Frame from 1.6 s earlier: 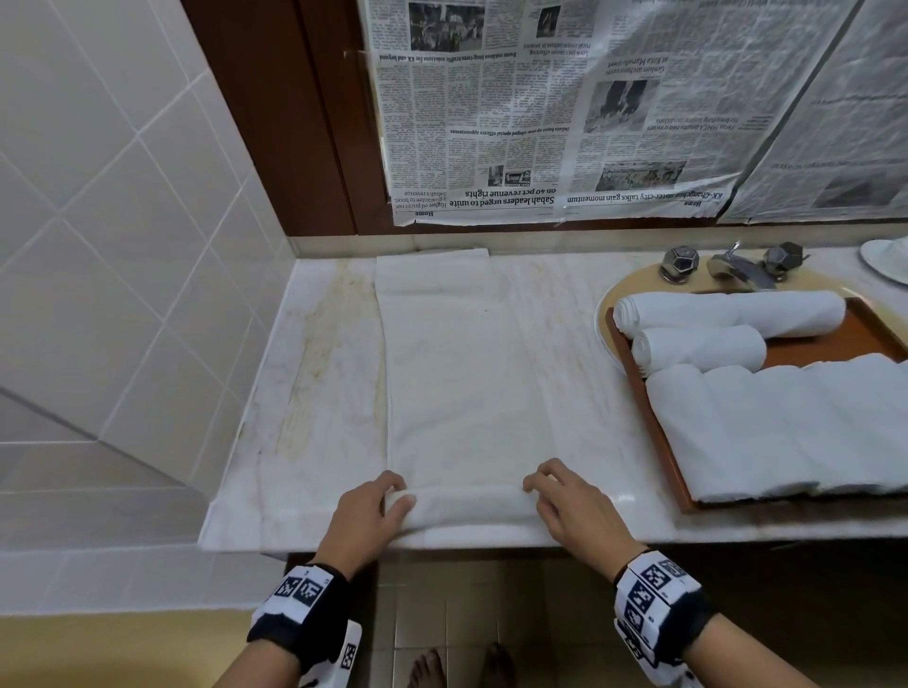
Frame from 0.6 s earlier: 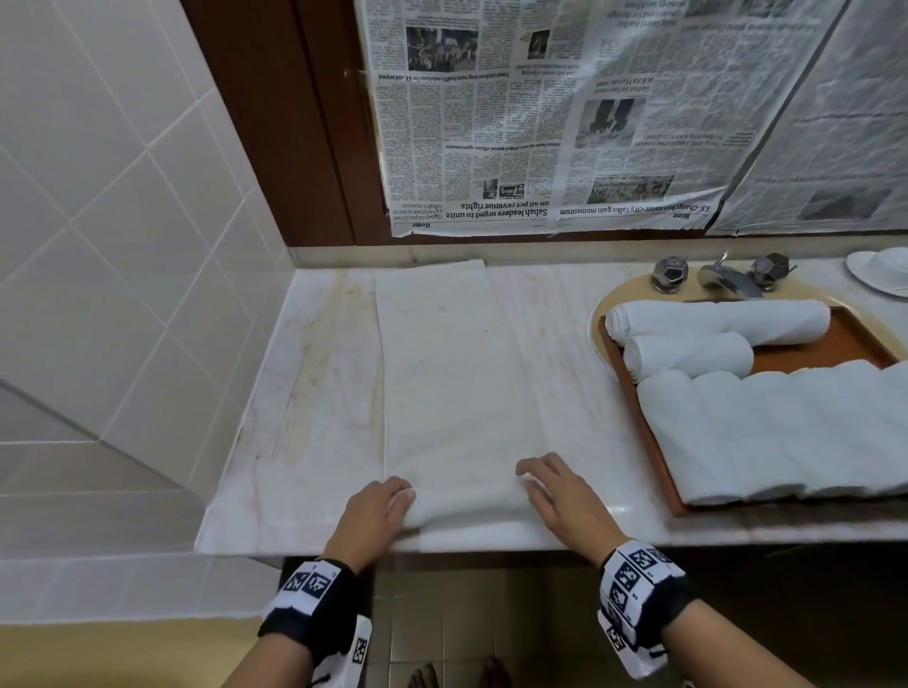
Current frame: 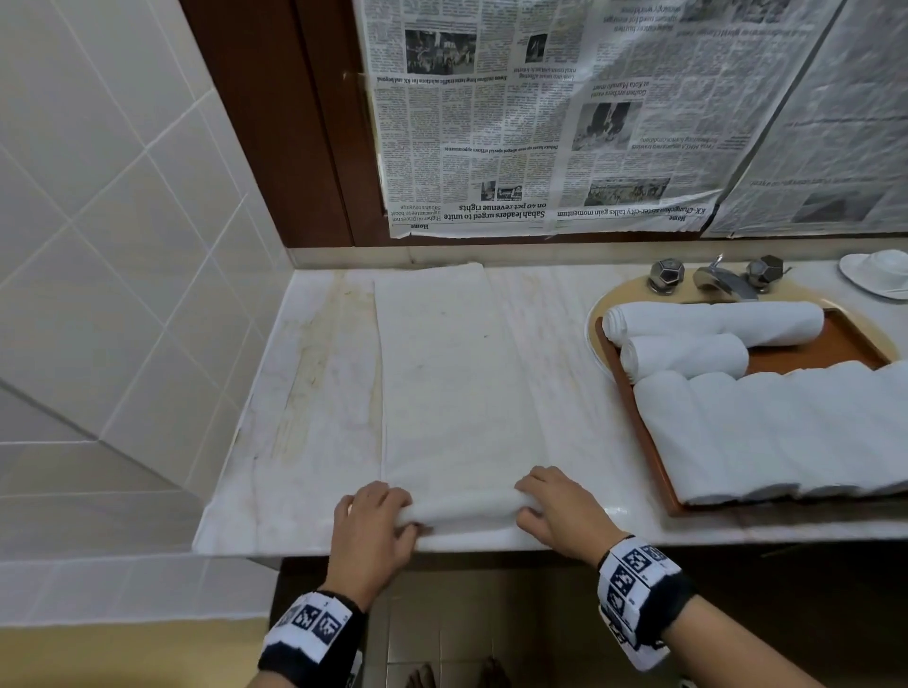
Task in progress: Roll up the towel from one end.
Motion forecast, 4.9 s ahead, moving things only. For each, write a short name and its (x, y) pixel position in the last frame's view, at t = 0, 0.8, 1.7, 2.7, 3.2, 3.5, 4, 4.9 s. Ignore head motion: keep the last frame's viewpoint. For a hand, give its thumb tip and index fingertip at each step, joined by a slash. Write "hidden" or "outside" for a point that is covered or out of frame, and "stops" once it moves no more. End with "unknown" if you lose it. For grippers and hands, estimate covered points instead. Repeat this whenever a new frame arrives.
left hand: (416, 529)/(411, 516) (410, 503)/(411, 486) (383, 500)/(387, 492) (416, 470)/(410, 456) (395, 463)/(401, 463) (434, 499)/(422, 474) (433, 457)/(415, 463) (434, 481)/(420, 463)
right hand: (519, 508)/(515, 488) (512, 513)/(511, 484) (496, 514)/(498, 484) (498, 498)/(498, 468) (499, 478)/(488, 450) (500, 480)/(486, 468) (490, 474)/(495, 463) (507, 470)/(495, 457)

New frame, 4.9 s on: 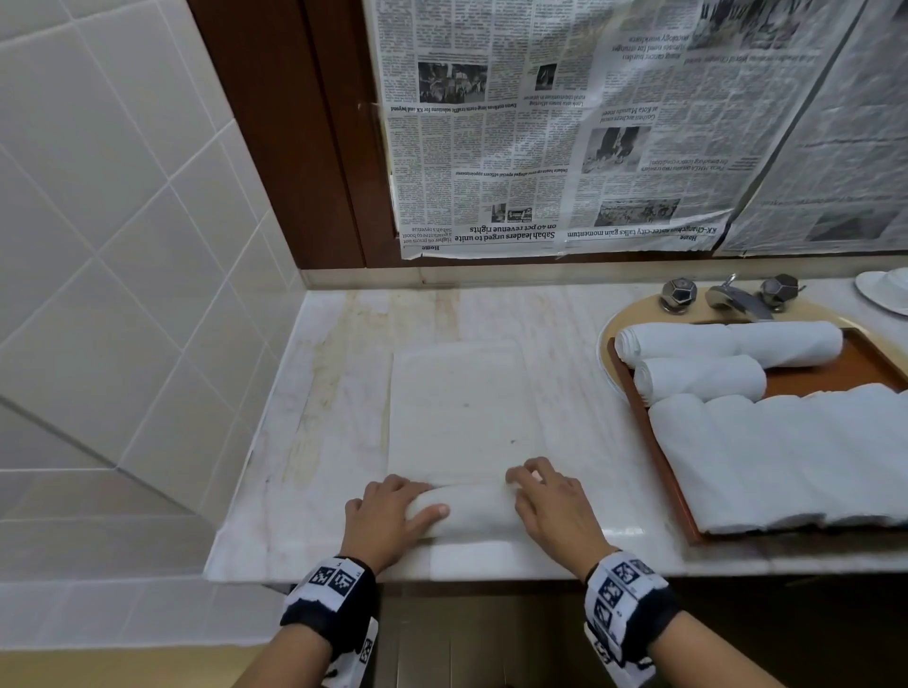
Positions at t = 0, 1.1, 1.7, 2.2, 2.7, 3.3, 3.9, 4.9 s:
off-white towel: (463, 447) (466, 454) (467, 455) (469, 468) (467, 463) (468, 467) (467, 466) (477, 485)
left hand: (448, 508)/(433, 487) (449, 512)/(426, 496) (453, 527)/(439, 494) (453, 530)/(441, 499) (452, 497)/(426, 488) (460, 527)/(441, 481) (469, 533)/(450, 491) (471, 522)/(457, 493)
right hand: (520, 496)/(508, 482) (515, 503)/(506, 486) (517, 552)/(510, 504) (518, 516)/(511, 491) (499, 510)/(504, 491) (490, 509)/(501, 484) (486, 502)/(500, 484) (498, 516)/(514, 491)

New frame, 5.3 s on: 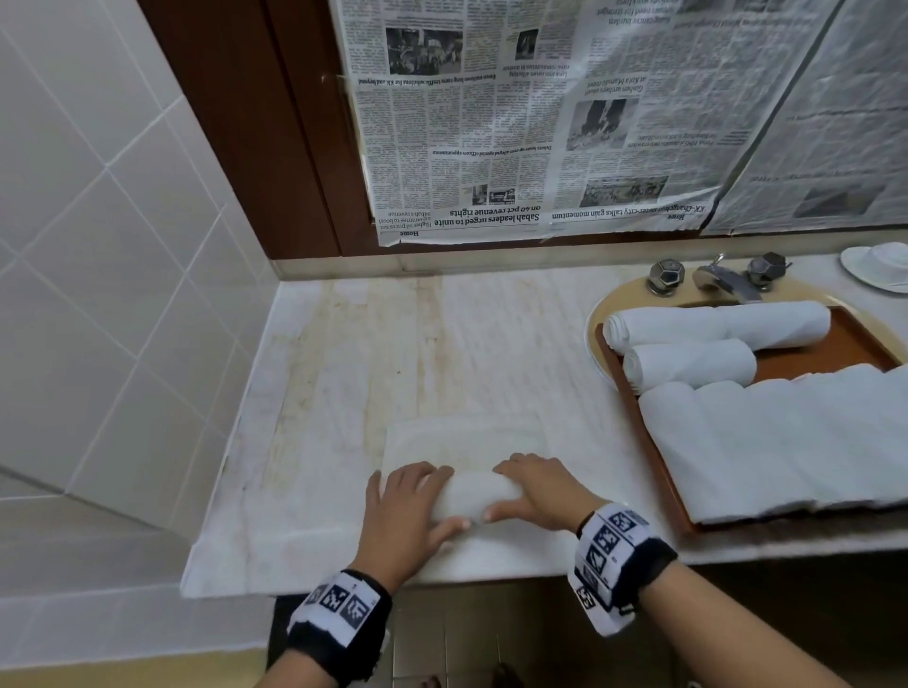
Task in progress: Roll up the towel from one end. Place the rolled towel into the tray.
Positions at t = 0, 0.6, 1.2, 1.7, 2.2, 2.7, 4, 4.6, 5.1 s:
off-white towel: (468, 479) (468, 496) (468, 491) (475, 490) (495, 505) (516, 487) (847, 344) (813, 357) (816, 356)
left hand: (471, 522)/(448, 482) (464, 535)/(448, 476) (462, 509)/(448, 458) (468, 491)/(444, 474) (486, 508)/(450, 487) (489, 484)/(463, 471) (813, 341)/(784, 338) (803, 356)/(775, 332) (774, 351)/(758, 328)
right hand: (480, 513)/(491, 477) (492, 516)/(487, 473) (500, 551)/(502, 482) (506, 513)/(519, 454) (539, 525)/(547, 466) (569, 481)/(570, 446) outside/(901, 306) (858, 330)/(855, 331) (887, 333)/(879, 326)

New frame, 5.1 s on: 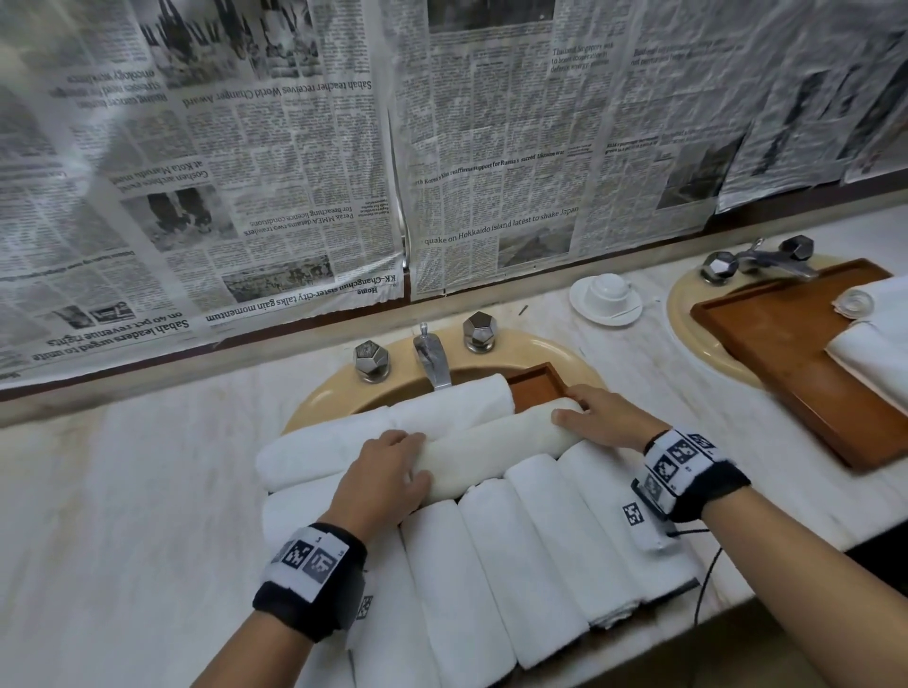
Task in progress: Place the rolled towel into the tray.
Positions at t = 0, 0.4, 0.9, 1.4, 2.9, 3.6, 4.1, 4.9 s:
off-white towel: (495, 448) (500, 448) (500, 448) (500, 448) (500, 448) (500, 448) (497, 460) (323, 530)
brown tray with rolled white towels: (461, 504) (461, 504) (461, 504) (461, 504) (461, 504) (458, 524) (456, 535) (266, 633)
left hand: (427, 469)/(424, 432) (345, 476)/(343, 452) (302, 480)/(310, 468) (335, 618)/(306, 561) (316, 667)/(313, 634) (297, 654)/(284, 631) (306, 661)/(289, 636) outside
right hand: (554, 410)/(562, 393) (623, 460)/(628, 450) (630, 507)/(640, 491) (599, 520)/(622, 471) (638, 524)/(624, 499) (628, 532)/(615, 505) (610, 559)/(609, 510) (431, 649)/(459, 560)

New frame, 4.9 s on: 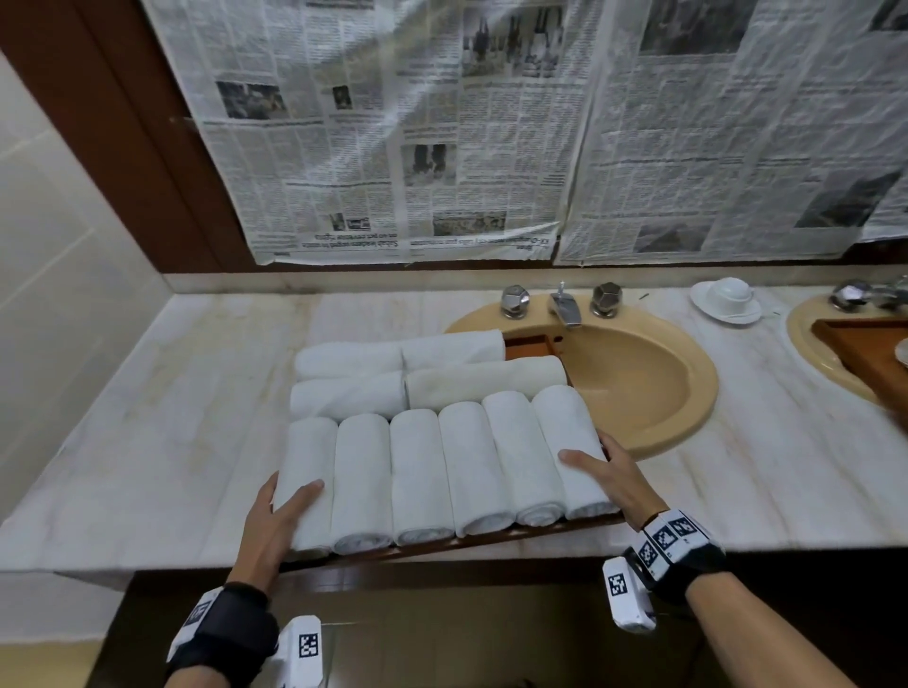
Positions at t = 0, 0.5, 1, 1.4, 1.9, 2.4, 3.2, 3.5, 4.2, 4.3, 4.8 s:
off-white towel: (485, 382) (358, 368) (323, 349) (317, 353) (327, 363) stops
brown tray with rolled white towels: (438, 433) (310, 418) (277, 392) (266, 398) (273, 406) stops
left hand: (319, 482)/(299, 469) (171, 464)/(159, 455) (144, 427)/(139, 422) (140, 423)/(138, 417) (143, 430)/(151, 425) (171, 424)/(149, 397) (217, 429)/(216, 404) (224, 434)/(222, 409) (144, 520)/(106, 474) (134, 523)/(90, 474) (131, 508)/(118, 487)
right hand: (562, 453)/(576, 430) (410, 429)/(436, 412) (361, 401)/(396, 392) (345, 407)/(381, 402) (358, 424)/(400, 421) (351, 418)/(392, 386) (308, 427)/(355, 397) (298, 431)/(339, 396) (300, 518)/(334, 492) (285, 521)/(325, 489) (287, 518)/(312, 488)

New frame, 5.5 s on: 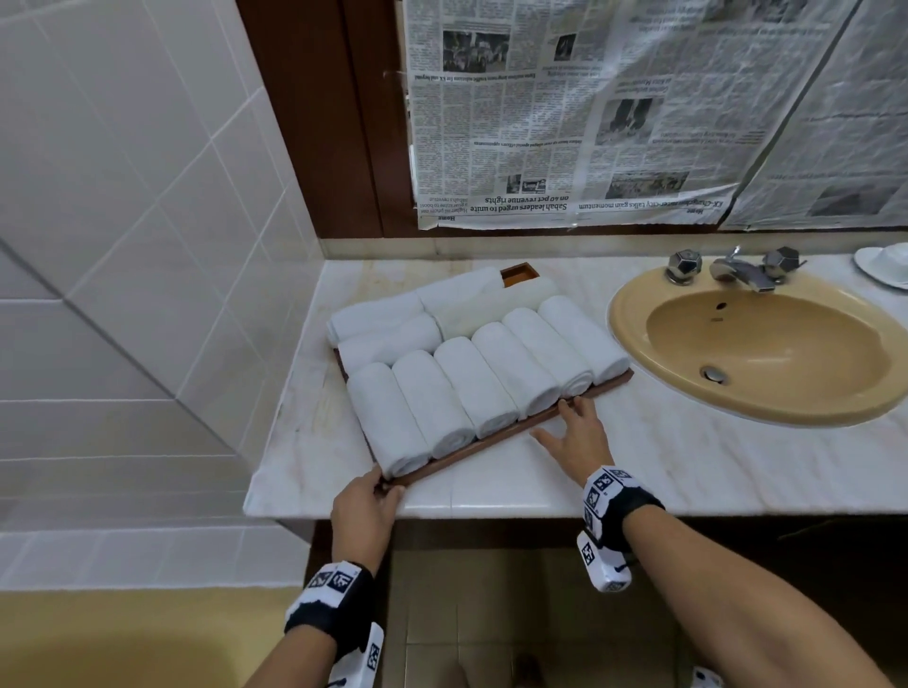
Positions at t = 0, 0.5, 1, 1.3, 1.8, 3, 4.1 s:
off-white towel: (494, 306) (487, 298) (483, 299) (477, 296) (447, 297) (417, 292) (365, 279)
brown tray with rolled white towels: (464, 362) (468, 357) (465, 357) (459, 353) (445, 357) (429, 352) (381, 328)
left hand: (400, 487)/(389, 479) (416, 487)/(370, 434) (413, 483)/(378, 409) (423, 485)/(383, 415) (466, 493)/(403, 445) (442, 457)/(363, 429) (422, 421)/(344, 421)
right hand: (533, 435)/(559, 408) (478, 467)/(518, 428) (456, 451)/(520, 416) (463, 448)/(519, 410) (491, 446)/(524, 391) (480, 469)/(508, 401) (463, 421)/(475, 360)

